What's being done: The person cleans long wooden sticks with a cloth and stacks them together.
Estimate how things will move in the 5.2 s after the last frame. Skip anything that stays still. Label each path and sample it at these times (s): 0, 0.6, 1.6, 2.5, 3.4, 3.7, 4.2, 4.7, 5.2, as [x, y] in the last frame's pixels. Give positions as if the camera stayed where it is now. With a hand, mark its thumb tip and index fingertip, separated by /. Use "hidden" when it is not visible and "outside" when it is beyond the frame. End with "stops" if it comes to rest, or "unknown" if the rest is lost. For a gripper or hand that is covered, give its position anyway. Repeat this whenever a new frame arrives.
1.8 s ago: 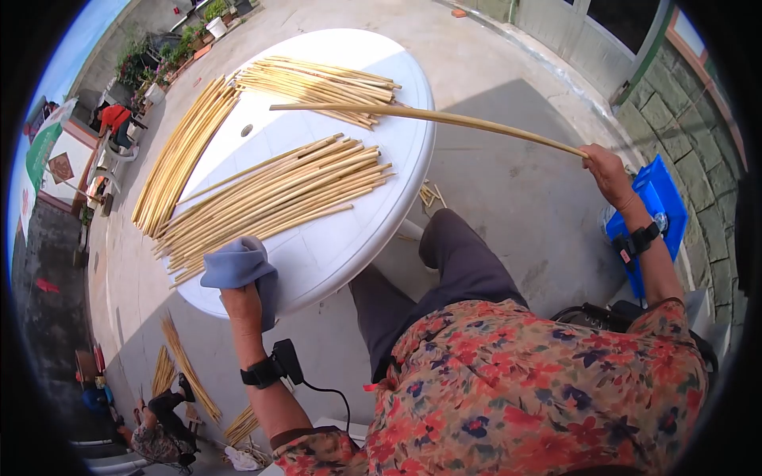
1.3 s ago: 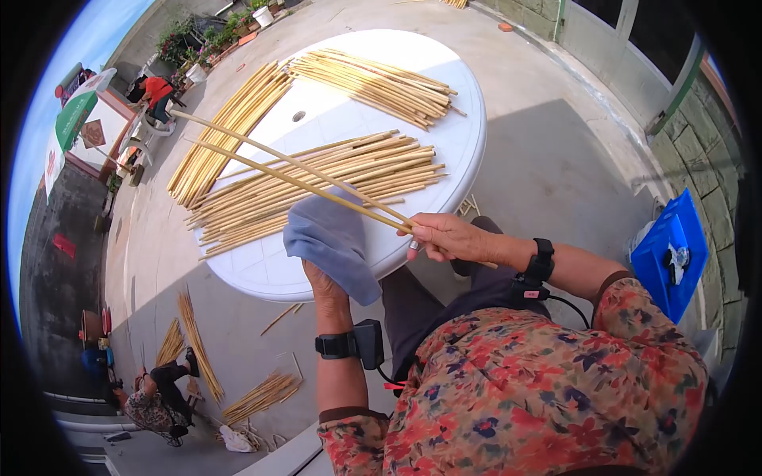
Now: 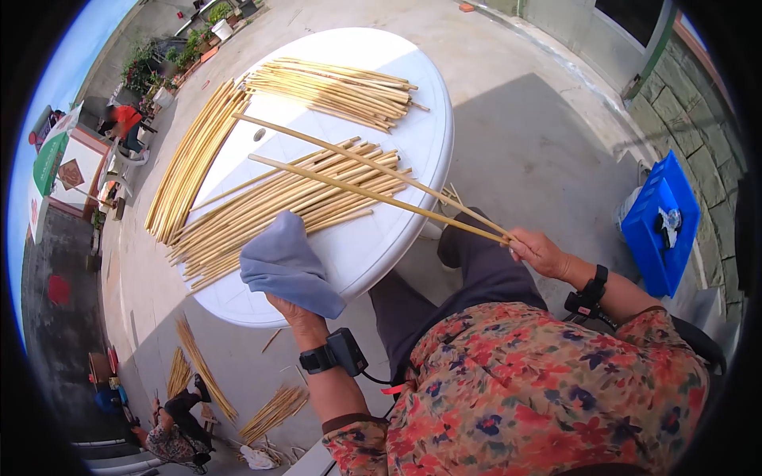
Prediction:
blue cloth: [286, 264] [291, 256] [271, 264] [273, 265] [269, 265] [267, 265] [288, 272] [303, 265] [321, 245]
pair of long wooden sticks: [379, 184] [318, 266] [322, 65] hidden hidden hidden hidden hidden hidden
pair of long wooden sticks: hidden hidden hidden hidden [292, 239] [298, 241] [320, 238] [282, 212] [279, 242]
left hand: [260, 268]/[268, 246] [259, 247]/[264, 229] [269, 258]/[274, 253] [276, 261]/[278, 253] [259, 265]/[268, 257] [257, 263]/[264, 255] [267, 274]/[269, 256] [276, 274]/[283, 247] [298, 228]/[308, 224]
right hand: [512, 240]/[504, 243] [395, 269]/[403, 290] [378, 77]/[374, 74] [380, 66]/[387, 73] [365, 212]/[359, 206] [366, 216]/[361, 211] [377, 224]/[377, 220] [387, 204]/[390, 204] [361, 257]/[360, 246]

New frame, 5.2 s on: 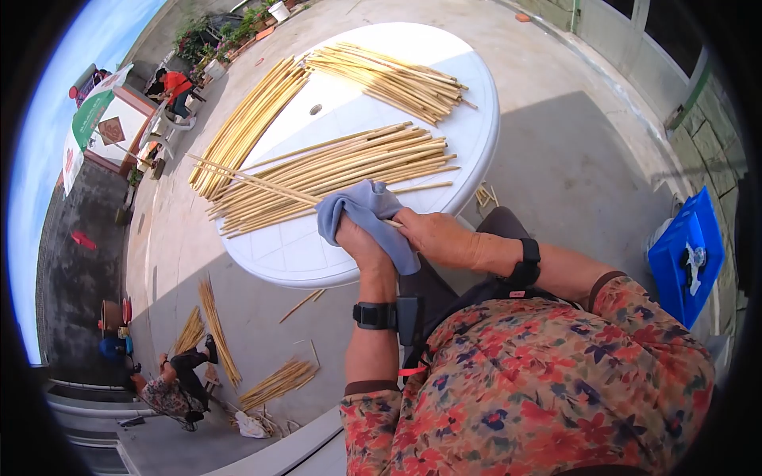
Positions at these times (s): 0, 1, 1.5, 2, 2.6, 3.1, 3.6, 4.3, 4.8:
blue cloth: [367, 214] [326, 217] [323, 224] [366, 224] [304, 247] [351, 227] [354, 218] [358, 223] [313, 241]
pair of long wooden sticks: [327, 205] [410, 233] [416, 144] [326, 212] [474, 226] [363, 192] [334, 216] [335, 216] [350, 243]
left hand: [348, 194]/[358, 193] [302, 199]/[309, 193] [292, 225]/[306, 202] [356, 215]/[368, 214] [271, 236]/[280, 224] [332, 218]/[340, 201] [333, 214]/[344, 200] [333, 212]/[343, 197] [300, 216]/[306, 212]
right hand: [404, 231]/[404, 220] [497, 247]/[492, 235] [530, 217]/[521, 207] [391, 231]/[394, 234] [576, 258]/[574, 253] [439, 202]/[417, 182] [438, 240]/[431, 246] [434, 247]/[432, 259] [473, 247]/[476, 250]

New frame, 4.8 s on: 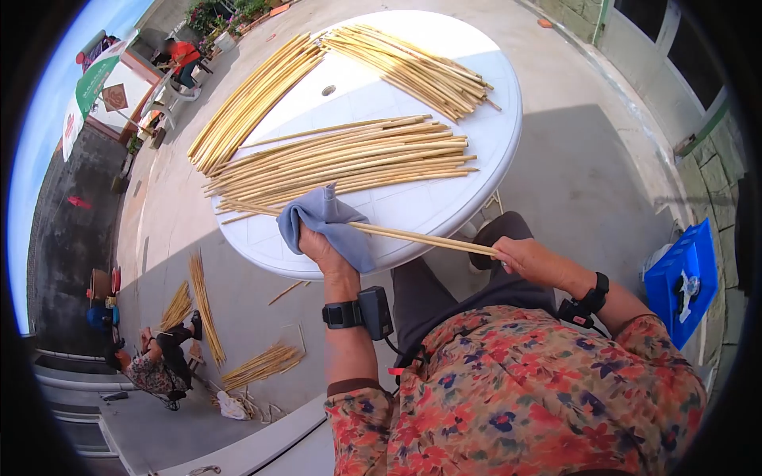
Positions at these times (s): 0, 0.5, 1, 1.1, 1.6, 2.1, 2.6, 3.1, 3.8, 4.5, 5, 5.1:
blue cloth: [325, 223] [327, 207] [387, 204] [393, 199] [402, 228] [329, 243] [363, 201] [385, 203] [277, 236] [304, 226] stops
pair of long wooden sticks: [363, 228] [437, 136] [350, 172] [367, 137] [475, 217] [501, 216] [421, 113] [357, 169] [473, 163] [398, 34] hidden hidden
left hand: [314, 194]/[320, 190] [286, 201]/[298, 183] [374, 187]/[379, 179] [390, 183]/[395, 177] [431, 242]/[431, 228] [362, 249]/[360, 234] [327, 192]/[336, 175] [380, 181]/[380, 172] [245, 227]/[259, 214] [309, 213]/[311, 207] stops
right hand: [491, 247]/[493, 251] [571, 240]/[565, 242] [449, 263]/[450, 261] [454, 260]/[452, 250] [527, 205]/[518, 195] [593, 207]/[589, 199] [529, 190]/[512, 191] [433, 217]/[430, 219] [576, 233]/[571, 225] [446, 53]/[444, 54] [426, 53]/[447, 44] [422, 60]/[444, 49]

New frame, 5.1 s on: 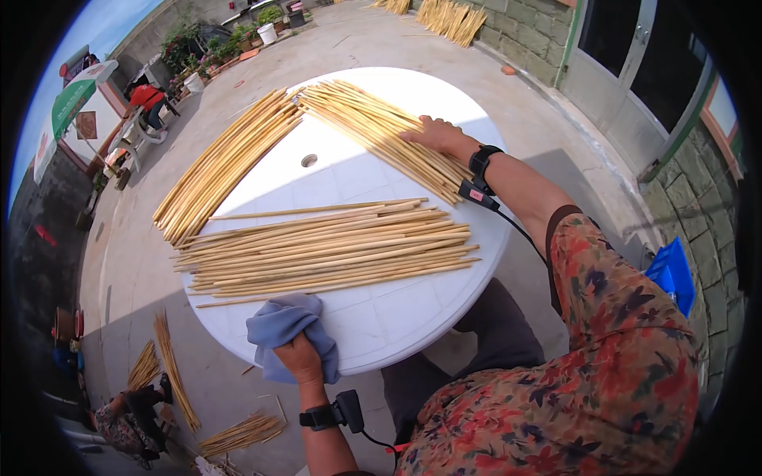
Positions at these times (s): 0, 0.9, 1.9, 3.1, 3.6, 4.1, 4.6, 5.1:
blue cloth: [290, 328] [290, 327] [290, 328] [321, 339] [402, 309] [352, 313] [301, 318] [366, 316]
pair of long wooden sticks: hidden hidden hidden [362, 287] [348, 273] [366, 317] [459, 330] [366, 274]
left hand: [295, 316]/[295, 310] [294, 316]/[296, 311] [293, 315]/[294, 309] [303, 331]/[309, 318] [382, 292]/[392, 276] [320, 287]/[341, 285] [269, 293]/[286, 288] [338, 303]/[355, 281]
right hand: [404, 135]/[423, 119] [412, 152]/[411, 122] [412, 137]/[423, 111] [424, 274]/[421, 270] [431, 296]/[421, 298] [469, 337]/[466, 336] [576, 345]/[573, 340] [478, 313]/[468, 309]

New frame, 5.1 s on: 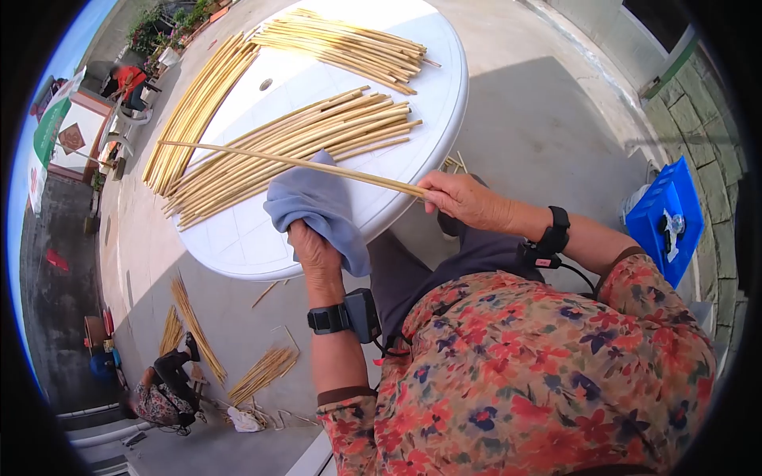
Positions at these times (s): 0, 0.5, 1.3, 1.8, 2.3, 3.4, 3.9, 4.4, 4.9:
blue cloth: [316, 208] [306, 213] [264, 229] [293, 196] [341, 194] [230, 283] [322, 201] [284, 207] [241, 250]
pair of long wooden sticks: [304, 163] [323, 209] [366, 226] [330, 114] [343, 107] [420, 68] [308, 148] [315, 204] [480, 76]
left hand: [283, 197]/[302, 176] [273, 193]/[288, 180] [234, 208]/[244, 202] [260, 197]/[274, 174] [355, 190]/[360, 179] [235, 264]/[237, 265] [283, 192]/[300, 167] [240, 192]/[251, 178] [215, 232]/[226, 227]
right hand: [429, 193]/[420, 191] [425, 192]/[413, 205] [522, 232]/[514, 224] [486, 199]/[472, 200] [442, 205]/[429, 191] [582, 141]/[577, 135] [410, 177]/[398, 194] [444, 218]/[441, 221] [581, 184]/[574, 184]

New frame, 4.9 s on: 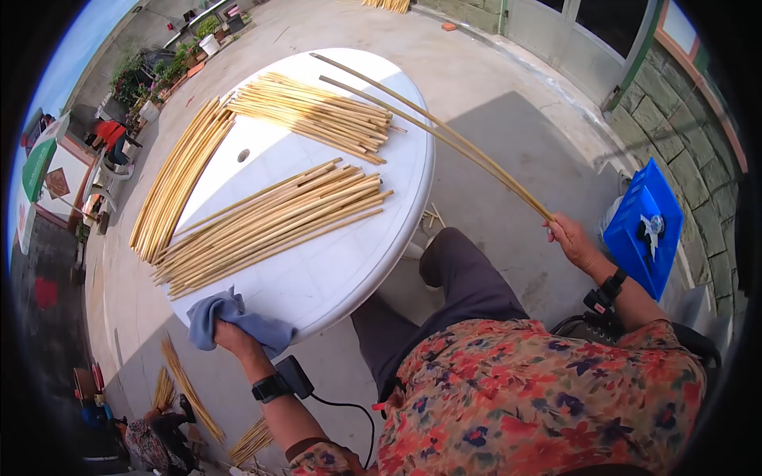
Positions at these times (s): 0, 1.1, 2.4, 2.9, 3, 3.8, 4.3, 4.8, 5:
blue cloth: [236, 320] [290, 281] [292, 283] [297, 283] [295, 284] [289, 283] [252, 309] [263, 301] [293, 293]
pair of long wooden sticks: [446, 133] [256, 261] [282, 274] [257, 269] [246, 270] [268, 274] [375, 291] [289, 213] [230, 246]
left hand: [210, 303]/[220, 298] [269, 268]/[284, 260] [271, 265]/[279, 254] [271, 264]/[281, 259] [269, 264]/[279, 258] [257, 263]/[269, 263] [220, 296]/[231, 288] [232, 304]/[242, 280] [253, 290]/[262, 262]
right hand: [552, 221]/[545, 222] [310, 272]/[317, 280] [367, 263]/[358, 279] [363, 268]/[356, 274] [359, 274]/[357, 280] [376, 278]/[383, 279] [516, 272]/[512, 266] [437, 249]/[430, 250] [360, 259]/[350, 254]

